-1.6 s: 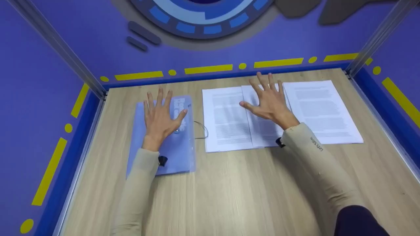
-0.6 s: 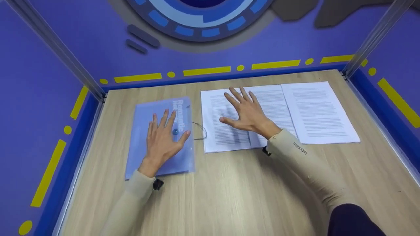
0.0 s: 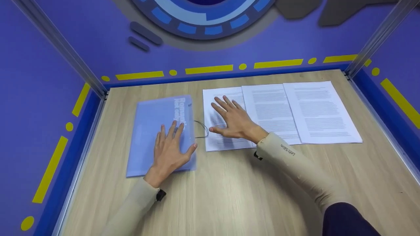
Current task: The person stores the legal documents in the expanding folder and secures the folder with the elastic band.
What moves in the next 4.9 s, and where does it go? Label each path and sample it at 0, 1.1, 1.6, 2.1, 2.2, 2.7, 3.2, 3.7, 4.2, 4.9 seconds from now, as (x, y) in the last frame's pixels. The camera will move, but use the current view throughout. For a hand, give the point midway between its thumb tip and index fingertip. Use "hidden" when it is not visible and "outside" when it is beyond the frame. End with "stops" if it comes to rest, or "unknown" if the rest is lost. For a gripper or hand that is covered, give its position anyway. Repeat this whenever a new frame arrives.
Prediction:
left hand: (192, 136) (191, 148) (191, 149) (189, 149) (189, 149) (185, 146) (175, 142) (161, 139) (154, 138) (149, 136)
right hand: (213, 118) (196, 137) stops

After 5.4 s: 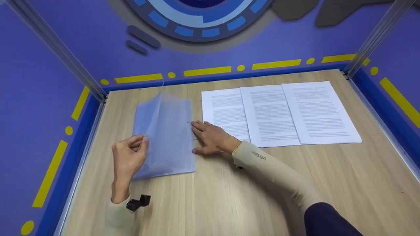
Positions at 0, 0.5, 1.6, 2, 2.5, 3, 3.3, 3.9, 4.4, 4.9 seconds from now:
right hand: (195, 141) (197, 138) (252, 105) (273, 102) (296, 100) (319, 101) (330, 105) (341, 113) stops

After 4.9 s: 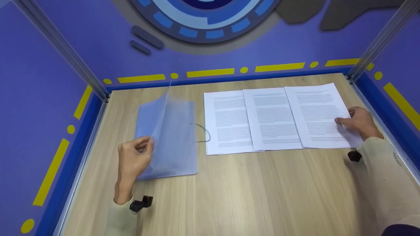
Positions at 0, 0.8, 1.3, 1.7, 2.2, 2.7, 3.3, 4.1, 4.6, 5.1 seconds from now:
stack of printed white documents: (322, 116) (323, 116) (324, 115) (323, 111) (317, 107) (308, 104) (291, 103) (269, 98) (247, 103) (223, 112)
right hand: (345, 118) (353, 119) (353, 118) (352, 117) (342, 114) (335, 111) (320, 109) (302, 106) (281, 110) (256, 114)

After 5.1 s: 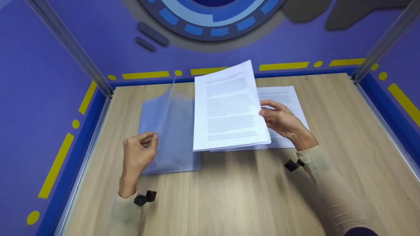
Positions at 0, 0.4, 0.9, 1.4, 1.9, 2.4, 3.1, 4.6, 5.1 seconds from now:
stack of printed white documents: (228, 109) (214, 113) (205, 114) (198, 116) (192, 117) (188, 119) (181, 122) (181, 122) (186, 122)
right hand: (260, 112) (246, 115) (236, 114) (228, 113) (220, 114) (212, 116) (200, 119) (200, 122) (207, 122)

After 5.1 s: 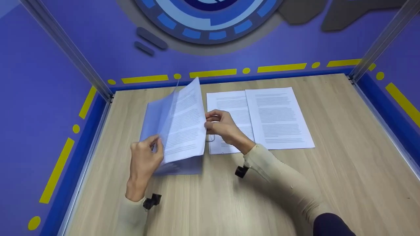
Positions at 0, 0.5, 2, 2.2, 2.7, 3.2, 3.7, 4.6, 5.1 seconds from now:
left hand: (164, 140) (167, 142) (169, 138) (170, 137) (171, 137) (170, 137) (171, 137) stops
right hand: (206, 125) (203, 126) (206, 125) (203, 124) (197, 124) (198, 125) (198, 125) (197, 125) (193, 123)

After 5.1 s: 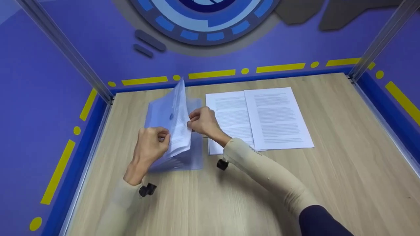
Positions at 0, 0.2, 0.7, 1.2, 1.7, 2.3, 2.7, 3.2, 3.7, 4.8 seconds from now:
right hand: (191, 123) (190, 123) (189, 127) (187, 129) (184, 133) (183, 131) (185, 130) (189, 129) (187, 133) (187, 134)

